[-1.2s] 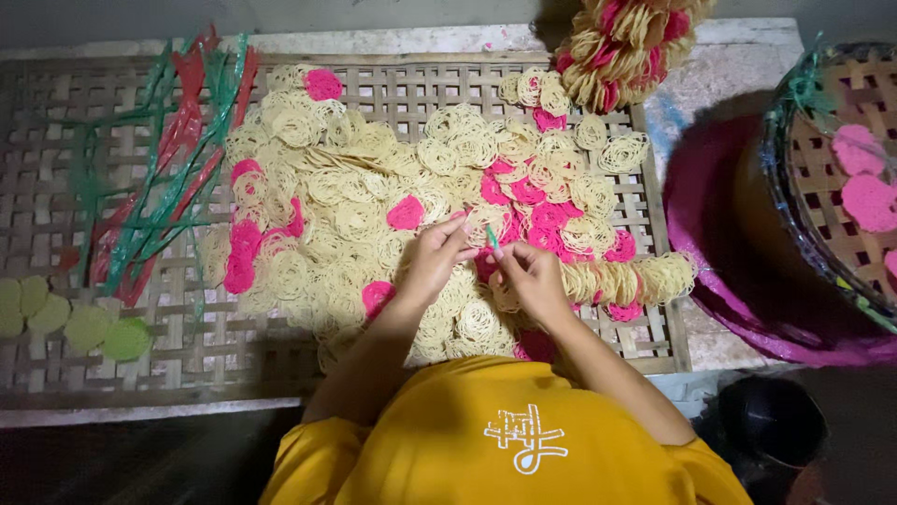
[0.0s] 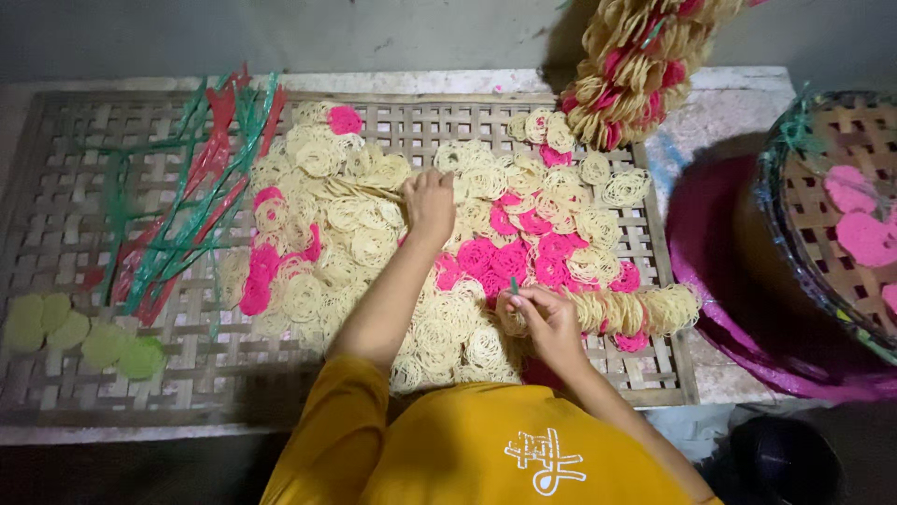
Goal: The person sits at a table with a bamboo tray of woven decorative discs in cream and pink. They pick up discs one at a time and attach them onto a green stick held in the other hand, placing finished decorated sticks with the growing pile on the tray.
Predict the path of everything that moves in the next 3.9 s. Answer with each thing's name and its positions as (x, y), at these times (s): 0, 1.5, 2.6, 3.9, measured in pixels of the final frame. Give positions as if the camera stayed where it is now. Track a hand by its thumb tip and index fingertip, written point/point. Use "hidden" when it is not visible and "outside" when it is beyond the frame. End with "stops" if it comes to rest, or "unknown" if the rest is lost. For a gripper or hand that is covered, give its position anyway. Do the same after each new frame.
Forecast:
left hand: (457, 197)/(452, 163) (506, 287)/(511, 283) (478, 259)/(487, 246) (475, 200)/(482, 175)
right hand: (515, 300)/(507, 296) (539, 286)/(538, 271) (507, 287)/(501, 287) (520, 296)/(513, 298)

